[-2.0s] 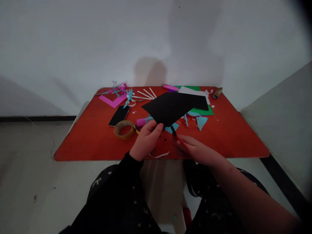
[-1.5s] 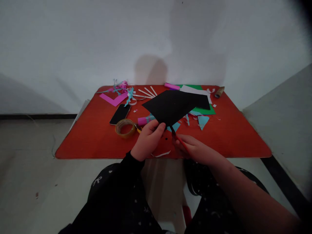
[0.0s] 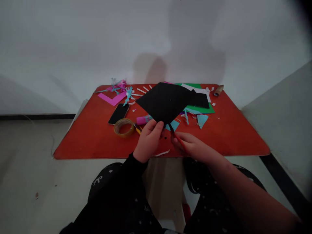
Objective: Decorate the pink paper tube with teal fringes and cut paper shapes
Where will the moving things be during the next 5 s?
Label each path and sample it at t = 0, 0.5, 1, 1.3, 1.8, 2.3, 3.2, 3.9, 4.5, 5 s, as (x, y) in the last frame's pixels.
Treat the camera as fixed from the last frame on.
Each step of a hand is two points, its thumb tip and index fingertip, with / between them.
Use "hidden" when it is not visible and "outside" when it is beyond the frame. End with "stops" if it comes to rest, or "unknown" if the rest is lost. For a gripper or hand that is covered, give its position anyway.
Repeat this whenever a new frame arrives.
red-handled scissors: (175, 135) (177, 137) (177, 139) (177, 140) (178, 142) (179, 137) (183, 127) (222, 110) (193, 123) (193, 123)
black paper sheet: (165, 102) (170, 110) (169, 111) (173, 116) (177, 119) (173, 116) (167, 110) (196, 98) (194, 103) (194, 103)
right hand: (170, 139)/(177, 147) (172, 141)/(180, 150) (172, 142)/(181, 150) (173, 145)/(180, 153) (174, 147)/(177, 155) (176, 141)/(178, 148) (177, 128)/(177, 135) (207, 105)/(208, 112) (179, 124)/(182, 126) (178, 125)/(182, 125)

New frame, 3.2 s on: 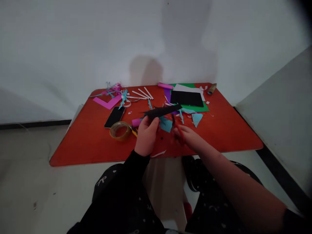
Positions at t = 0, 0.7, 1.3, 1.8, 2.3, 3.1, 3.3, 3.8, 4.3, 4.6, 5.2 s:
red-handled scissors: (177, 127) (214, 109) (186, 122) (186, 122) (186, 123) (182, 123) (179, 124) (167, 130) (163, 133) (163, 133) (165, 134)
black paper sheet: (162, 111) (190, 98) (188, 103) stops
small black paper piece: hidden hidden (172, 126) (172, 126) (173, 125) (168, 126) (167, 127) (158, 124) stops
left hand: (160, 117)/(158, 119) (169, 122)/(167, 124) (172, 126)/(171, 127) (172, 126)/(172, 126) (173, 125)/(173, 126) (168, 126)/(168, 126) (168, 127)/(166, 128) (160, 124)/(154, 129) stops
right hand: (171, 129)/(172, 136) (199, 104)/(201, 111) (172, 125)/(176, 126) (172, 125)/(176, 125) (173, 124)/(176, 125) (168, 125)/(172, 126) (166, 128)/(170, 127) (161, 131)/(165, 137) (159, 134)/(163, 144) (159, 134)/(164, 144) (160, 137)/(168, 145)

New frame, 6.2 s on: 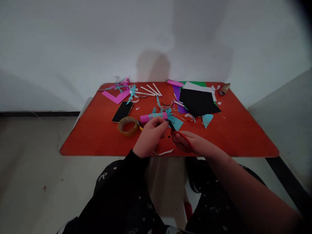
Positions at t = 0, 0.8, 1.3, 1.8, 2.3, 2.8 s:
red-handled scissors: (176, 133) (180, 134) (188, 124) (188, 124) (186, 124) (190, 124)
small black paper piece: (169, 122) (170, 125) (175, 128) (176, 127) (175, 128) (174, 124)
left hand: (169, 122)/(164, 127) (172, 126)/(166, 129) (177, 129)/(172, 133) (177, 127)/(174, 128) (176, 128)/(173, 129) (175, 126)/(173, 126)
right hand: (173, 133)/(179, 143) (177, 137)/(186, 142) (177, 130)/(178, 129) (177, 128)/(179, 127) (174, 130)/(177, 128) (176, 126)/(180, 127)

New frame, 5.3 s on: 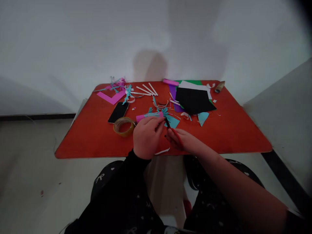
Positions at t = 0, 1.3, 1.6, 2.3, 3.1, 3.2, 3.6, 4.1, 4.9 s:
red-handled scissors: (172, 131) hidden (195, 125) (183, 129) (168, 129) (170, 128) (177, 120) (181, 120) (181, 137)
small black paper piece: hidden hidden hidden hidden (149, 127) (152, 127) (163, 124) (167, 125) (169, 128)
small black paper circle: (165, 136) hidden hidden hidden (166, 133) (165, 132) (164, 124) (167, 125) hidden
left hand: (163, 122)/(164, 119) (165, 136)/(166, 136) (165, 136)/(165, 136) (168, 132)/(169, 133) (148, 128)/(149, 128) (150, 128)/(151, 128) (162, 126)/(163, 123) (165, 126)/(168, 123) (170, 126)/(166, 130)

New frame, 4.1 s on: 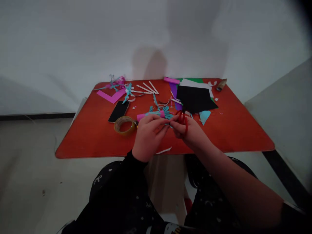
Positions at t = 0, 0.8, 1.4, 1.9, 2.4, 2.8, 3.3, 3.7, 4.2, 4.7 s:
red-handled scissors: (183, 119) (183, 136) (169, 130) (168, 130) (169, 130) (169, 130) (171, 132) (177, 128) (182, 122) (188, 119)
small black paper piece: (169, 124) (171, 127) (162, 118) (163, 118) (163, 119) (162, 118) (162, 120) (164, 124) (170, 128) (172, 122)
left hand: (167, 125)/(170, 122) (173, 125)/(169, 130) (162, 118)/(159, 124) (164, 119)/(160, 124) (164, 120)/(160, 124) (162, 119)/(158, 124) (163, 121)/(158, 125) (165, 124)/(159, 128) (171, 128)/(168, 131) (172, 124)/(169, 124)
right hand: (169, 122)/(171, 123) (174, 130)/(174, 132) (164, 130)/(165, 144) (163, 130)/(165, 146) (164, 130)/(167, 143) (162, 131)/(168, 143) (164, 134)/(174, 145) (169, 134)/(176, 142) (170, 129)/(172, 129) (172, 121)/(176, 123)

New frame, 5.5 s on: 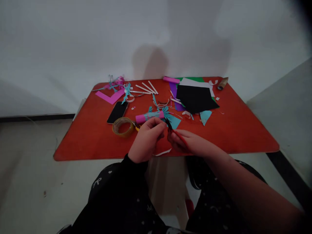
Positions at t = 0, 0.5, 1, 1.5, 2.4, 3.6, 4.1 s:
red-handled scissors: (174, 132) (174, 133) (175, 133) (176, 134) (176, 136) (190, 119) (182, 120)
small black paper piece: (166, 124) (166, 124) (166, 124) (165, 125) (165, 126) (175, 126) (169, 124)
small black paper circle: hidden hidden hidden hidden hidden (175, 126) (169, 124)
left hand: (168, 124)/(162, 129) (168, 125)/(163, 129) (168, 126)/(163, 130) (167, 128)/(162, 129) (167, 130)/(162, 132) (175, 127)/(172, 126) (171, 125)/(167, 128)
right hand: (166, 134)/(173, 143) (167, 136)/(174, 144) (168, 137)/(175, 144) (170, 139)/(180, 146) (171, 141)/(183, 147) (176, 124)/(178, 126) (172, 125)/(176, 129)

